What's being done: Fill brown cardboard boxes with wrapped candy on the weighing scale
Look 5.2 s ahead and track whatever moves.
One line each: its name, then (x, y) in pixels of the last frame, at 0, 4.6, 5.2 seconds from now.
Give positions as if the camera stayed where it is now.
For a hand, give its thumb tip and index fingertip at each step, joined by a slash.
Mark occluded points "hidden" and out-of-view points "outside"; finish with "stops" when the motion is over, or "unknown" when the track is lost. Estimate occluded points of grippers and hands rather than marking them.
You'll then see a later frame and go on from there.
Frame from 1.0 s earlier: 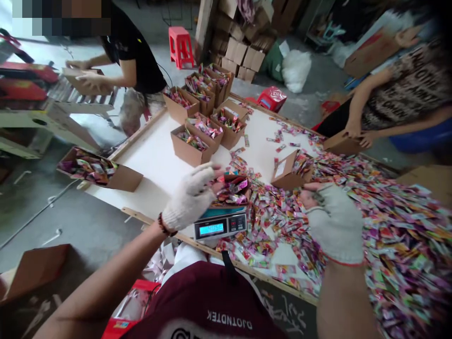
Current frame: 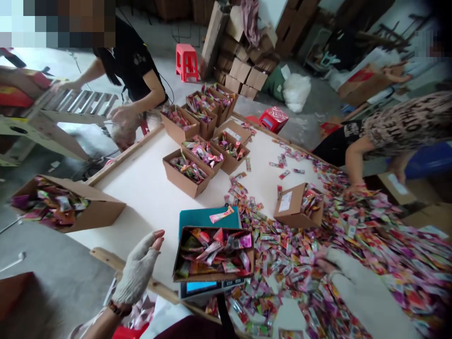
left hand: (163, 239)/(163, 232) (152, 269)/(159, 254) (147, 275)/(155, 258)
right hand: (322, 262)/(314, 253) (257, 278)/(259, 270) (210, 247)/(206, 248)

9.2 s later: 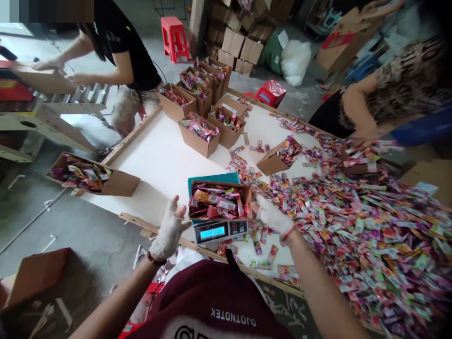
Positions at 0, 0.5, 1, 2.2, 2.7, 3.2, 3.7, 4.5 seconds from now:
brown cardboard box of candy: (220, 202) (172, 148) hidden (176, 146) (174, 142) stops
brown cardboard box of candy: (279, 156) (279, 156) (282, 153) (234, 189) (230, 187) (232, 191) stops
left hand: (183, 206)/(181, 198) (161, 148)/(161, 145) unknown

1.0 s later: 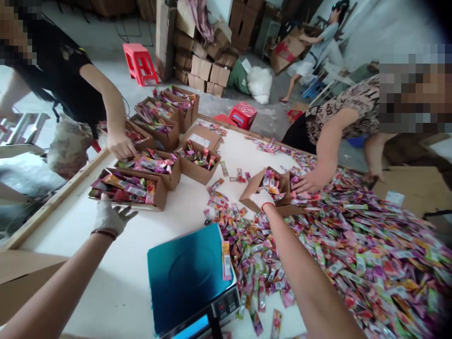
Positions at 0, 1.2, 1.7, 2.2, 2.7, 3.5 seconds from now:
brown cardboard box of candy: (266, 189) (211, 283) (198, 317) (204, 313) stops
right hand: (252, 196)/(256, 194) (236, 321)/(227, 317) (251, 338)/(221, 297) (234, 295)/(220, 275) (338, 334)/(324, 297) (239, 307)/(238, 304)

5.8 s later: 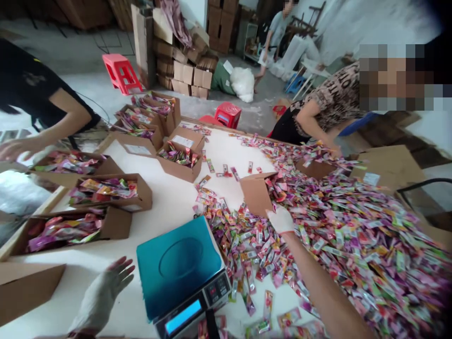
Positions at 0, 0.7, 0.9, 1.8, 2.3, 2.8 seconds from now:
brown cardboard box of candy: (260, 194) (169, 299) (147, 332) (172, 301) (179, 284) (179, 284)
handful of wrapped candies: hidden hidden hidden (194, 282) (291, 297) (288, 292)
right hand: (266, 209)/(268, 207) (202, 315)/(192, 304) (198, 314)/(178, 276) (198, 290)/(194, 282) (287, 303)/(288, 284) (281, 301)/(284, 279)

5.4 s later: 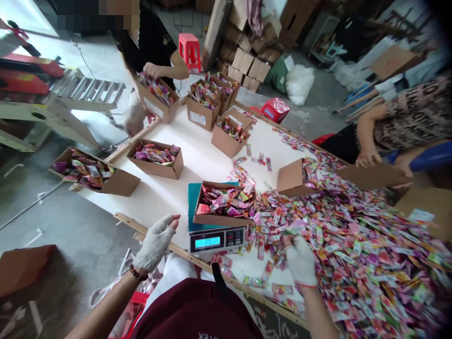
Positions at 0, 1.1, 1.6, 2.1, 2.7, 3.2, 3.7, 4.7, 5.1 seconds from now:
brown cardboard box of candy: (224, 204) hidden (202, 135) stops
brown cardboard box of candy: (296, 178) (296, 178) (288, 179) (280, 180) (222, 206) stops
small bunch of wrapped candies: hidden hidden hidden hidden hidden hidden (238, 197) (267, 202) (266, 206)

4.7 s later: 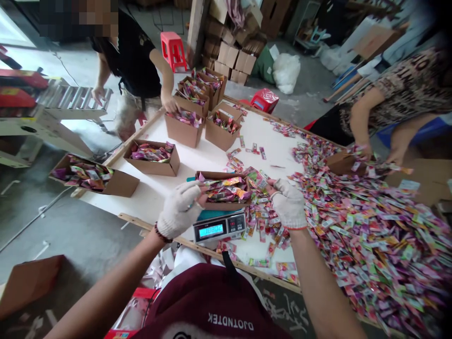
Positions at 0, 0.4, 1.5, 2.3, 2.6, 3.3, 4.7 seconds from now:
brown cardboard box of candy: (222, 190) (222, 190) (217, 162) (198, 134) stops
brown cardboard box of candy: (347, 164) (347, 164) (347, 164) (268, 157) (272, 165) (226, 185) (229, 188)
left hand: (206, 195)/(208, 190) (175, 199)/(177, 193) (167, 225)/(158, 218) unknown
right hand: (265, 185)/(263, 182) (262, 187)/(259, 184) (226, 170)/(226, 169) (261, 151)/(266, 145) (272, 171)/(275, 170) (244, 196)/(237, 195) (255, 224)/(256, 233)

